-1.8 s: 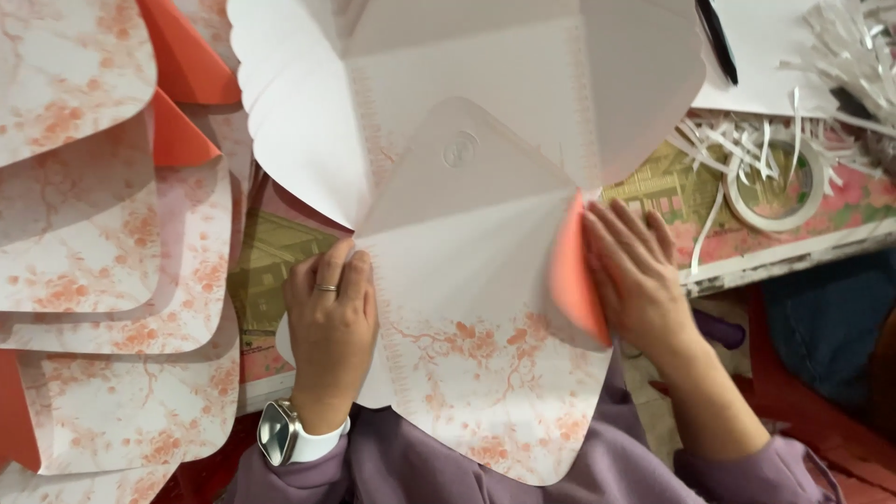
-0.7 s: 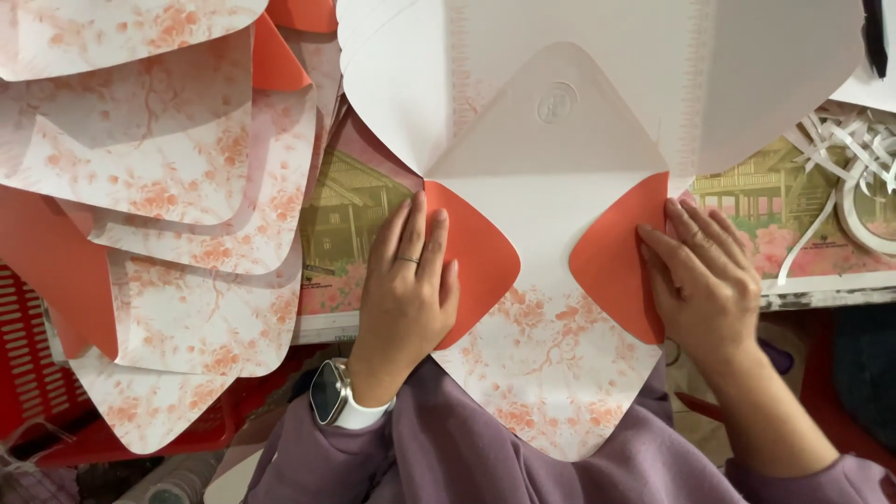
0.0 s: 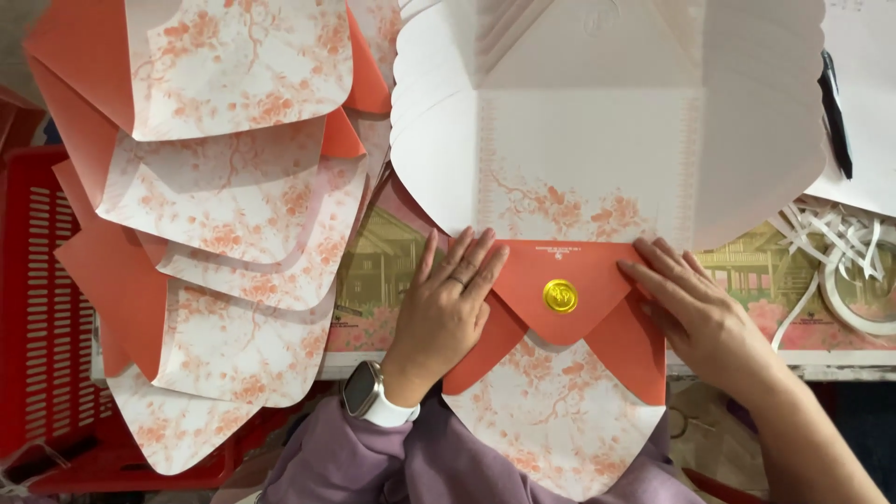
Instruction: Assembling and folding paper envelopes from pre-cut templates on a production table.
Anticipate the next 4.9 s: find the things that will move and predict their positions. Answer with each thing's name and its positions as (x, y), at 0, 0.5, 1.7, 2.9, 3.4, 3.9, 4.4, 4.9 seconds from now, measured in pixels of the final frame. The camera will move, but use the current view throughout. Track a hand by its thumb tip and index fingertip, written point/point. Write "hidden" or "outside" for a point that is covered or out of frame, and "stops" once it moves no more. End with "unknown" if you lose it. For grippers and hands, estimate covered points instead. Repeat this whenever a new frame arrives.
coral floral envelope with gold seal: (557, 329) (553, 329) (637, 267) stops
coral floral envelope with gold seal: hidden hidden (491, 283) (501, 283) (492, 284) (503, 283) (502, 292) (177, 122)
left hand: (476, 288)/(505, 246) (478, 318)/(524, 296) (576, 391)/(604, 346) (482, 250)/(504, 205) (487, 260)/(530, 222) (539, 295)/(537, 239) (396, 326)/(349, 261) outside
right hand: (652, 304)/(625, 265) (591, 361)/(588, 335) (608, 328)/(603, 306) (561, 272)/(554, 236) (555, 276)/(549, 238) (550, 280)/(543, 242) (624, 298)/(615, 265) outside

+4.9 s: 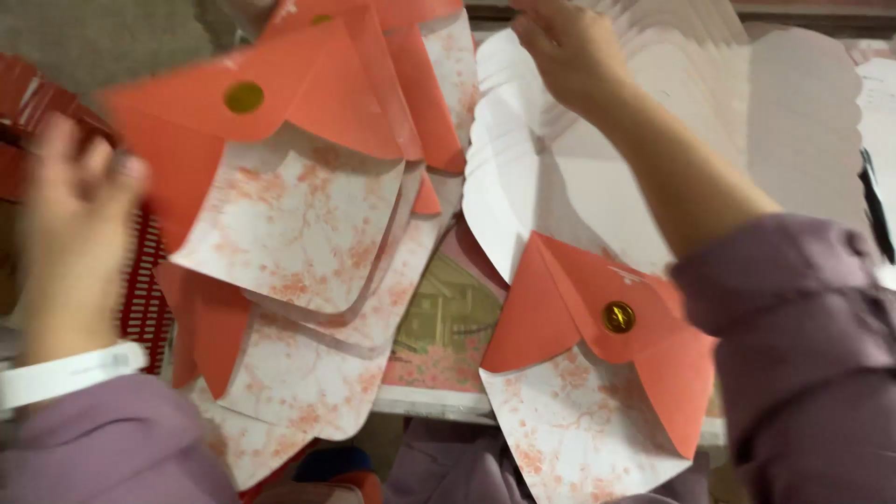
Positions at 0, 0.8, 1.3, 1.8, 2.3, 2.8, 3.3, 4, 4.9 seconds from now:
coral floral envelope with gold seal: (273, 161) (303, 168) (289, 173) stops
coral floral envelope with gold seal: hidden hidden (599, 381) (556, 390) (551, 388) (547, 382) (550, 380) (547, 385) (550, 395)
left hand: (138, 172)/(78, 135) (217, 162)/(187, 128) (594, 423)/(590, 325) (576, 371)/(579, 332) (541, 358)/(548, 326) (568, 388)/(582, 342) (566, 386)/(579, 339) (577, 395)/(588, 341) (460, 406)/(450, 364)
right hand: (526, 29)/(537, 39) (643, 63)/(628, 43) (673, 318)/(660, 293) (614, 373)/(605, 336) (621, 373)/(610, 338) (626, 372)/(611, 337) (631, 372)/(609, 336) (593, 367)/(630, 320) (737, 370)/(720, 347)

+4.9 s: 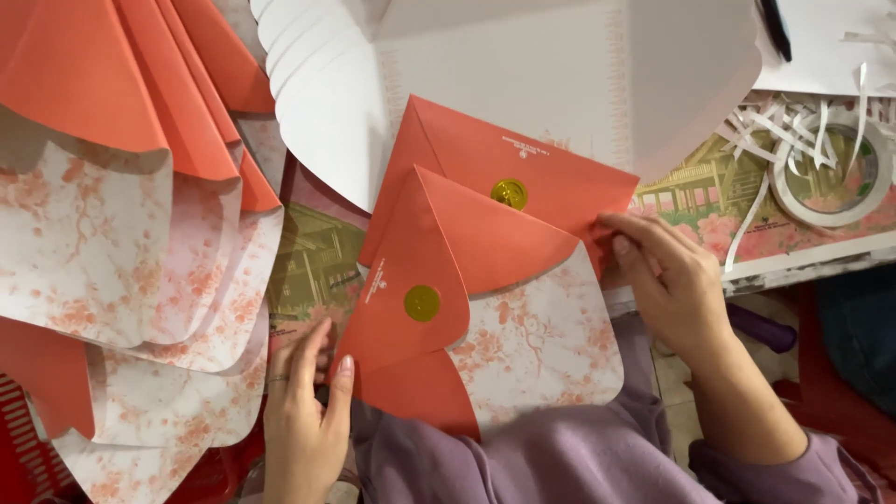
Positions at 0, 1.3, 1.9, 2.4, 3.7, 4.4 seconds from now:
coral floral envelope with gold seal: (518, 182) (503, 271) (486, 226) (56, 91) stops
coral floral envelope with gold seal: (469, 315) (194, 84) stops
coral floral envelope with gold seal: (504, 70) (504, 70) (504, 70) (504, 70) (504, 270) (497, 268)
left hand: (347, 366)/(331, 325) (386, 263)/(380, 220) (314, 316)/(296, 277) outside (384, 228)/(381, 220) (390, 222)/(395, 209)
right hand: (620, 243)/(601, 222) (510, 269)/(489, 247) (629, 243)/(626, 215) (697, 111)/(725, 100) (637, 173)/(627, 166) (629, 217)/(625, 173)

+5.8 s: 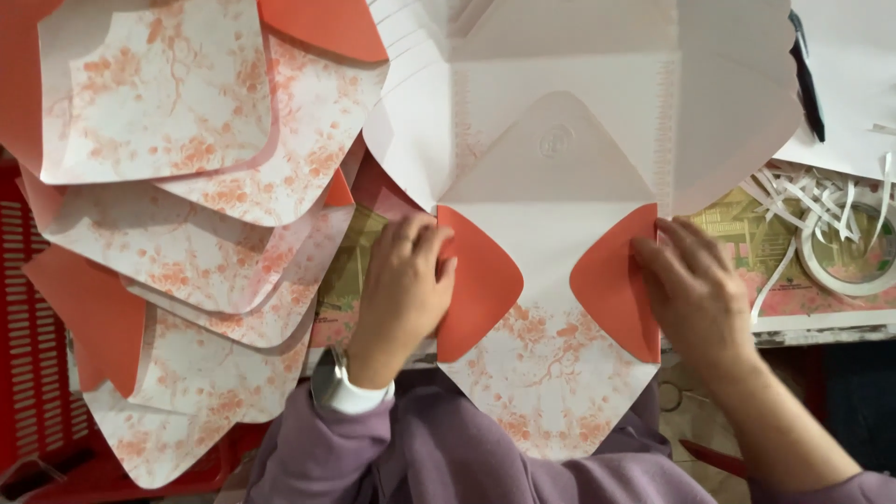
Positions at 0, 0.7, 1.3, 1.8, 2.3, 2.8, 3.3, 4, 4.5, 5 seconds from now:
coral floral envelope with gold seal: (549, 280) (538, 292) (532, 295) (533, 297) (548, 288) (459, 171) (186, 48) stops
coral floral envelope with gold seal: (560, 84) (560, 84) (560, 84) (560, 84) (560, 84) (560, 84) (562, 183) (549, 282) (540, 300) (538, 301)
left hand: (451, 261)/(447, 234) (502, 267)/(535, 229) (511, 272)/(561, 239) (509, 277)/(559, 244) (465, 361)/(470, 318) (317, 297)/(333, 288) (231, 246)/(178, 169) (436, 264)/(443, 227) (426, 248)/(437, 242) (415, 244)/(429, 238)
right hand: (645, 255)/(639, 241) (584, 279)/(569, 236) (635, 273)/(628, 238) (632, 263)/(632, 229) (636, 264)/(634, 228) (685, 262)/(691, 236) (623, 327)/(607, 314) (666, 220)/(667, 192) (662, 230)/(661, 223) (660, 231)/(657, 223)

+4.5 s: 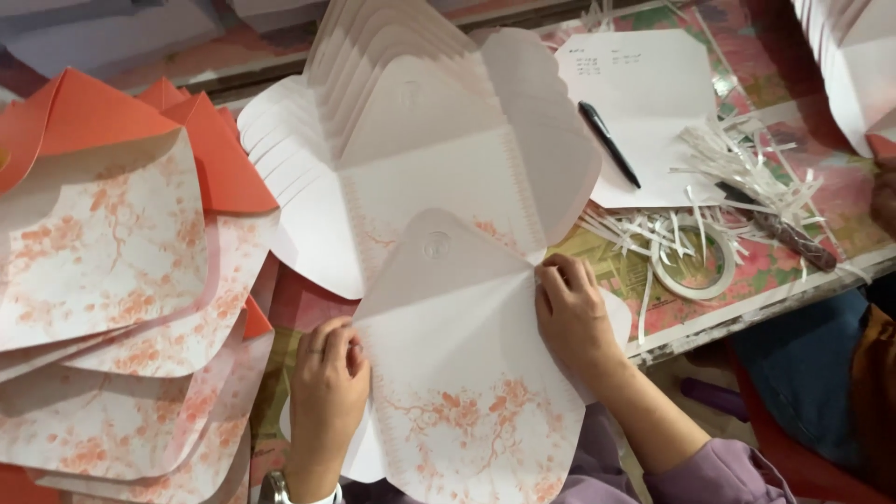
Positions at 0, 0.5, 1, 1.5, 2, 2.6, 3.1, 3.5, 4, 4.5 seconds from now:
coral floral envelope with gold seal: (459, 371) (457, 372) (458, 370) (452, 368) (459, 356) (462, 352) (465, 363) (464, 368) (470, 362) (462, 362)
left hand: (347, 350)/(355, 342) (338, 349)/(349, 339) (344, 355)/(359, 339) (325, 387)/(313, 361) (393, 378)/(353, 333) (371, 359)/(345, 306) (423, 359)/(447, 311) (441, 363)/(468, 320) (485, 394)/(471, 338) (382, 445)/(376, 412)
right hand: (543, 283)/(541, 277) (542, 285)/(538, 279) (571, 295)/(564, 271) (540, 322)/(528, 289) (535, 326)/(520, 305) (528, 315)/(527, 247) (525, 315)/(522, 298) (526, 313)/(520, 297) (515, 360)/(489, 338) (534, 344)/(512, 327)

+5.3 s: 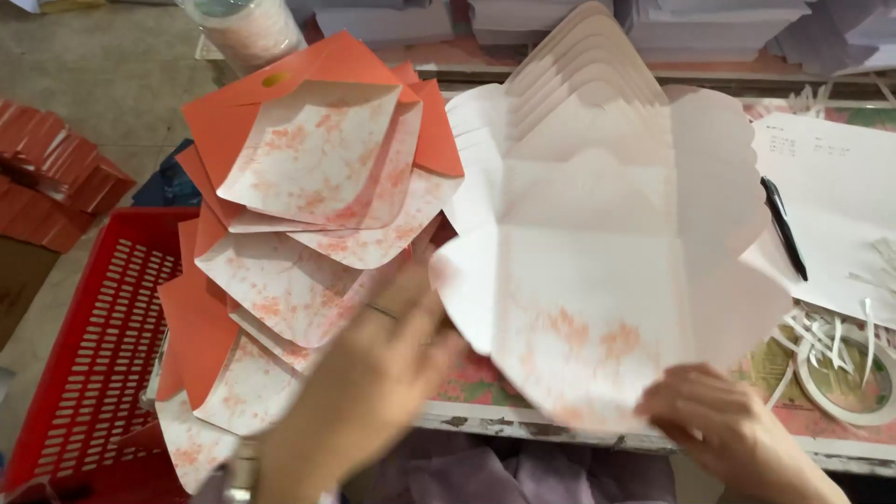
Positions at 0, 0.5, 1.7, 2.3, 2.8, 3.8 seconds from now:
coral floral envelope with gold seal: (591, 294) (584, 369) (576, 359) (573, 381) (573, 375) (580, 392)
left hand: (453, 344)/(447, 281) (472, 337)/(484, 326) (474, 323)/(480, 317) (498, 368)/(488, 319) (491, 348)/(493, 321) (511, 350)/(537, 311)
right hand: (644, 428)/(642, 420) (677, 337)/(680, 313) (673, 362)/(672, 332) (660, 372)/(654, 349) (662, 364)/(659, 349) (639, 359)/(625, 330)

